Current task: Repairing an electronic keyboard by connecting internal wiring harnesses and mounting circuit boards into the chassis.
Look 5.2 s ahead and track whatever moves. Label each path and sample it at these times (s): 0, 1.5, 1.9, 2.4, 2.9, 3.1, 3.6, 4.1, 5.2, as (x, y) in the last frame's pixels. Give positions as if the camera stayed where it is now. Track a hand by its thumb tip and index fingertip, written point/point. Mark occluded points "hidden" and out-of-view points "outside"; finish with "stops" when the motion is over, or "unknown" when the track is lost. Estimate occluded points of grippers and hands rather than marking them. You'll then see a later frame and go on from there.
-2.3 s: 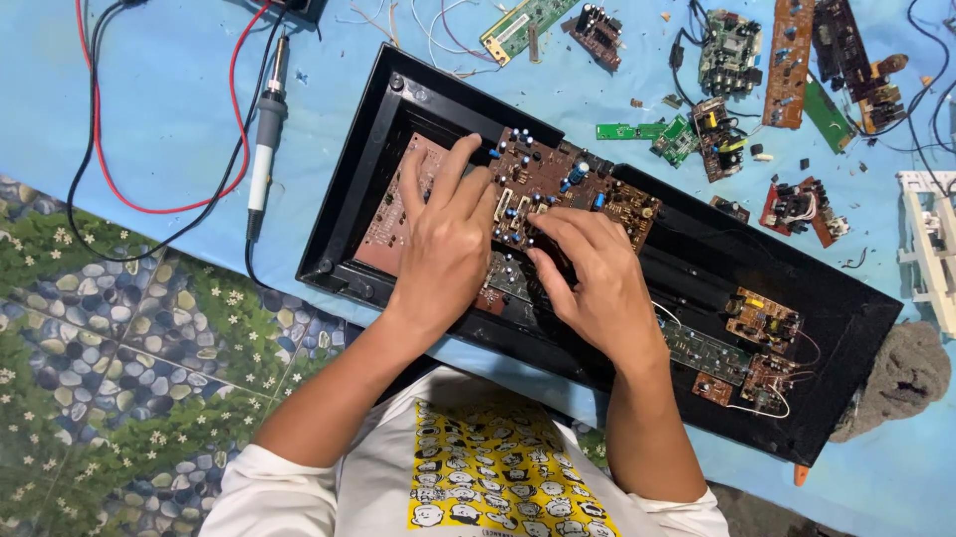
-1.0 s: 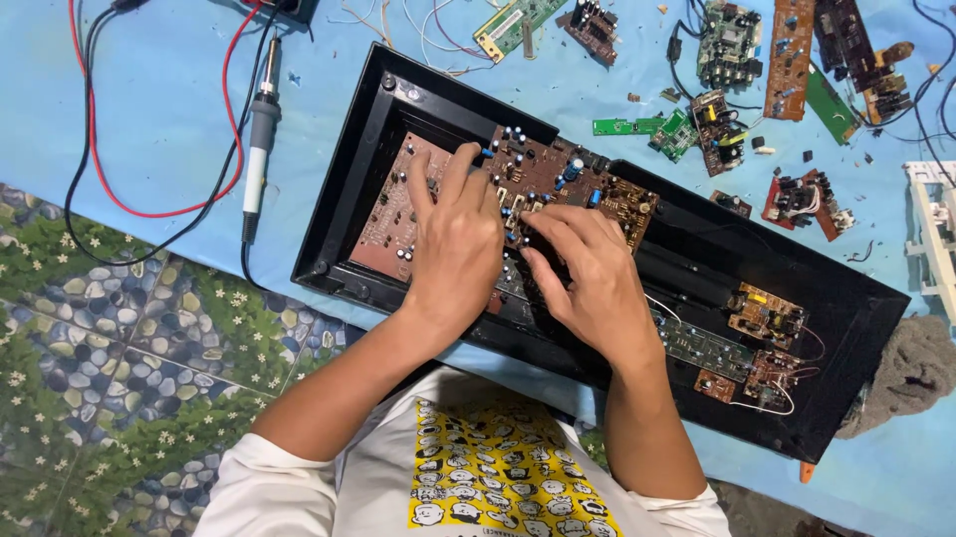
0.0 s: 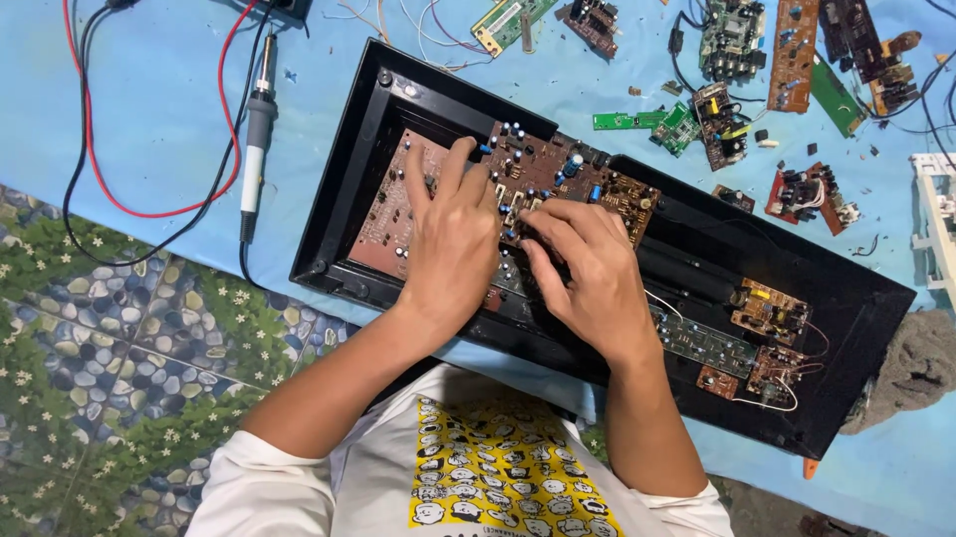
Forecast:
right hand: (528, 241)/(521, 212) (497, 200)/(493, 197) (491, 204)/(489, 195) (509, 195)/(506, 179) (513, 198)/(524, 177) (512, 197)/(523, 174) (523, 197)/(536, 154) (522, 198)/(530, 160) (501, 204)/(497, 185)

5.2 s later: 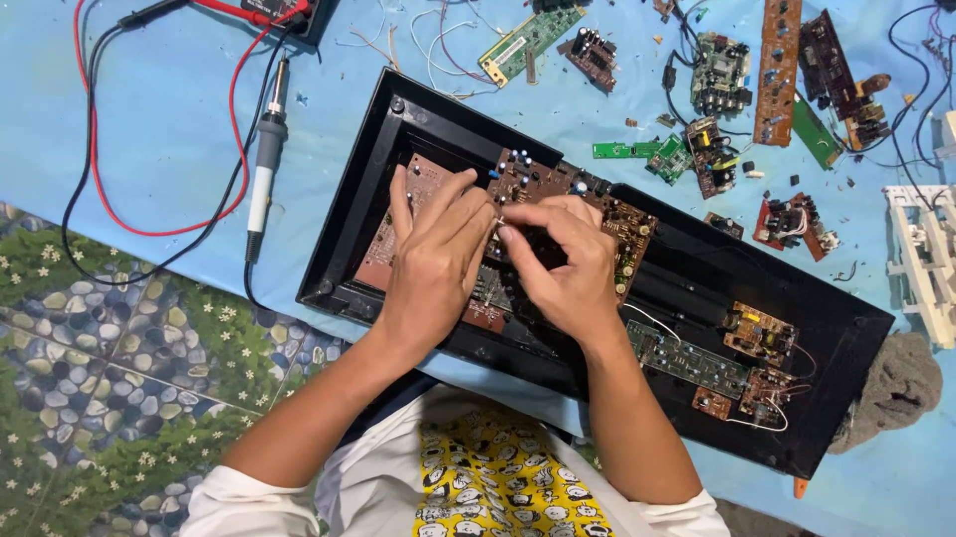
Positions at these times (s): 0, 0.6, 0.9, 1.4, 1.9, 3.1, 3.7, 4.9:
left hand: (491, 219)/(500, 210) (492, 224)/(494, 215) (488, 223)/(493, 213) (477, 226)/(495, 211) (484, 227)/(505, 207) (498, 230)/(504, 215) (499, 220)/(505, 218) (472, 217)/(487, 224)
right hand: (508, 231)/(505, 213) (510, 223)/(509, 199) (508, 224)/(507, 202) (538, 218)/(543, 185) (538, 219)/(547, 188) (537, 222)/(550, 190) (536, 222)/(547, 190) (523, 228)/(525, 198)

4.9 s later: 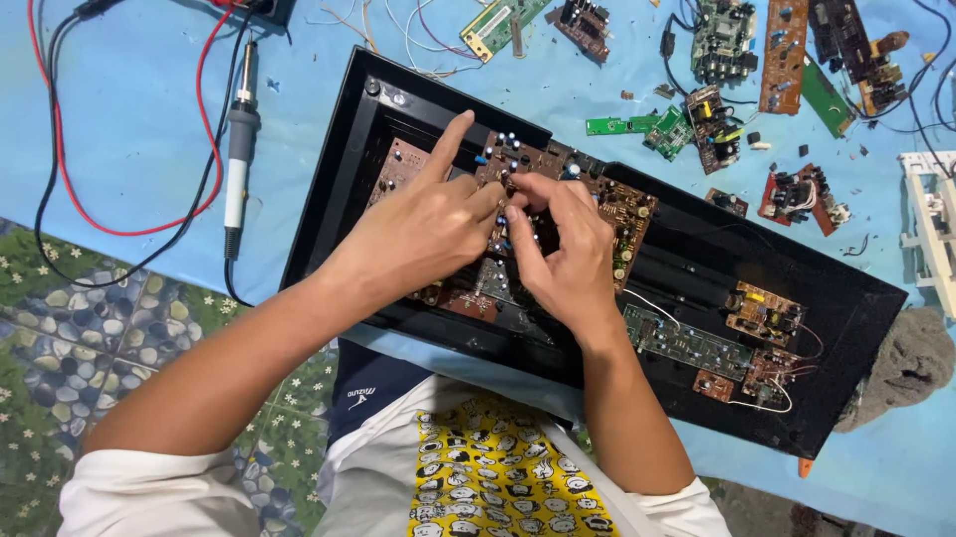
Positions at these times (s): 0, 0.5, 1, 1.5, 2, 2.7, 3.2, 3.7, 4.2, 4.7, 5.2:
short white wire: hidden (501, 203) (501, 200) (453, 268) (428, 304) (422, 334) (445, 316) (129, 289) (471, 379) (503, 372) (494, 370)
left hand: (459, 198)/(475, 205) (469, 201)/(476, 209) (483, 193)/(483, 199) (450, 174)/(456, 152) (400, 263)/(403, 252) (373, 287)/(335, 223) (433, 348)/(454, 385) (121, 345)/(203, 360) (449, 372)/(426, 401) (464, 401)/(430, 431) (437, 392)/(414, 419)
right hand: (513, 208)/(513, 176) (517, 208)/(510, 184) (513, 209)/(508, 182) (484, 269)/(482, 224) (459, 312)/(451, 309) (463, 334)/(457, 345) (450, 364)/(454, 366) (446, 401)/(439, 400) (495, 382)/(491, 368) (544, 355)/(547, 349) (544, 355)/(542, 343)

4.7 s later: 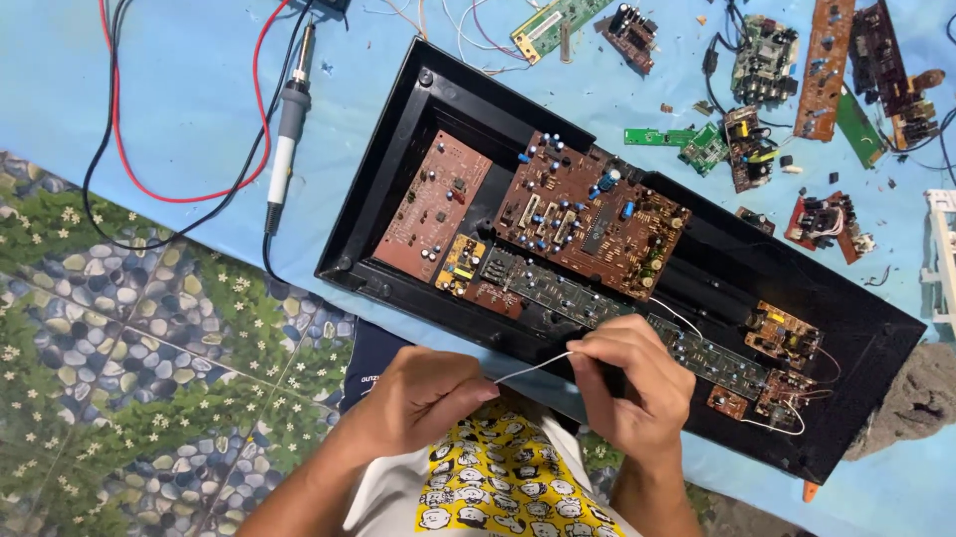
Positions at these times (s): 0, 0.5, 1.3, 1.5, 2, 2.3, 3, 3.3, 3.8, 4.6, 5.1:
short white wire: (532, 367) (523, 364) (533, 348) (532, 346) (538, 346) (536, 350) (543, 351) (542, 350) (562, 327) (522, 400) (531, 413)
left hand: (493, 392)/(456, 418) (467, 380)/(441, 405) (484, 379)/(458, 401) (486, 376)/(459, 400) (488, 377)/(455, 400) (488, 381)/(466, 404) (489, 382)/(461, 407) (491, 383)/(464, 406) (516, 390)/(494, 409) (506, 406)/(511, 396) (516, 435)/(515, 426)
right hand: (571, 354)/(576, 348) (571, 354)/(571, 342) (547, 258)/(549, 230) (545, 258)/(547, 232) (543, 260)/(542, 240) (582, 277)/(625, 222) (629, 301)/(679, 255) (630, 301)/(686, 251) (519, 405)/(528, 373) (539, 413)/(539, 398) (547, 424)/(549, 417)

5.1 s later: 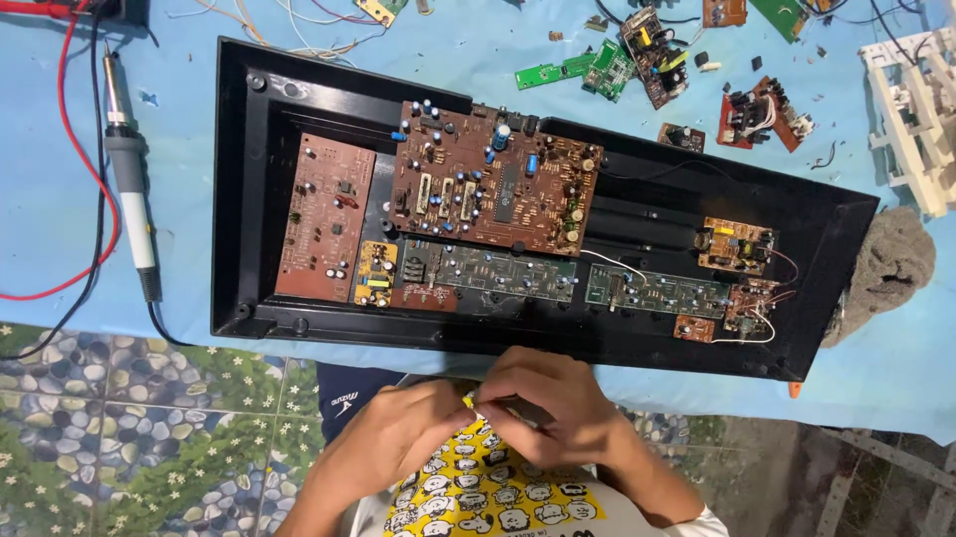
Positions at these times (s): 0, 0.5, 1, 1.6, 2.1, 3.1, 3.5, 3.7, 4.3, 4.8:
short white wire: (472, 403) (520, 376) (715, 277) (688, 283) (561, 205) (493, 175) (470, 167) (462, 165) (469, 144) (477, 144)
left hand: (464, 427)/(462, 419) (437, 408)/(426, 424) (452, 408)/(433, 430) (452, 402)/(435, 423) (336, 316)/(334, 326) (229, 244)/(203, 197) (225, 240)/(202, 193) stops
right hand: (489, 410)/(487, 404) (540, 386)/(534, 364) (730, 280)/(738, 269) (674, 281)/(680, 273) (558, 204)/(556, 192) (471, 169)/(468, 172) (448, 166)/(449, 168) (442, 164)/(440, 167) (455, 143)/(454, 143) (463, 146)/(461, 143)

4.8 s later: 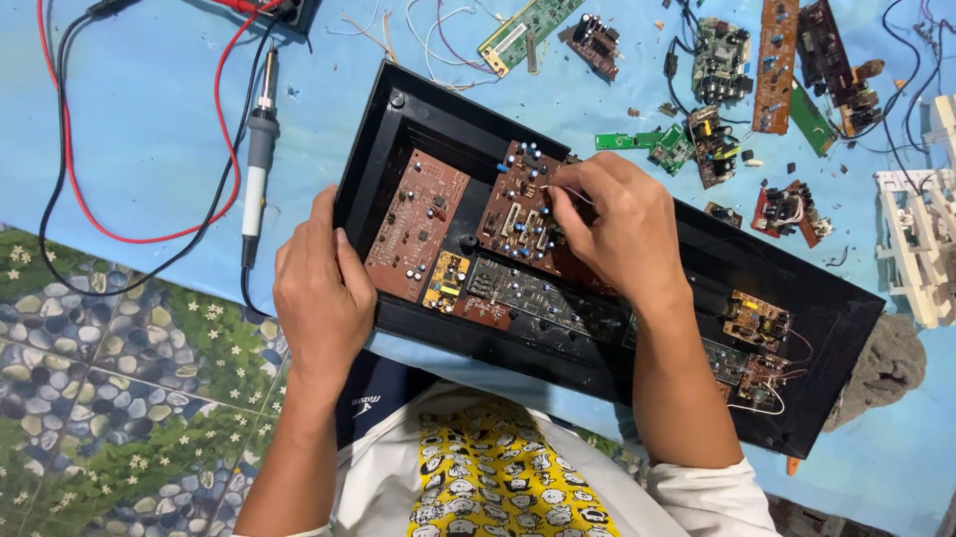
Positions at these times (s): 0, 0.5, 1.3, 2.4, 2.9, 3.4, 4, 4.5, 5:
short white wire: (571, 191) (567, 186) (536, 178) (539, 176) (535, 178) (547, 177) (560, 170) (523, 168) (476, 197)
left hand: (333, 232)/(331, 189) (335, 235)/(330, 191) (333, 232)/(328, 188) (518, 253)/(483, 199) (514, 259)/(483, 192) (524, 259)/(515, 184) (503, 271)/(497, 203) (374, 267)/(311, 207) (349, 243)/(310, 204)
right hand: (557, 190)/(557, 187) (558, 187)/(554, 184) (559, 172)/(547, 183) (555, 181)/(539, 172) (554, 181)/(541, 172) (554, 186)/(541, 166) (615, 222)/(598, 189) (501, 213)/(489, 200) (485, 186)/(469, 179)

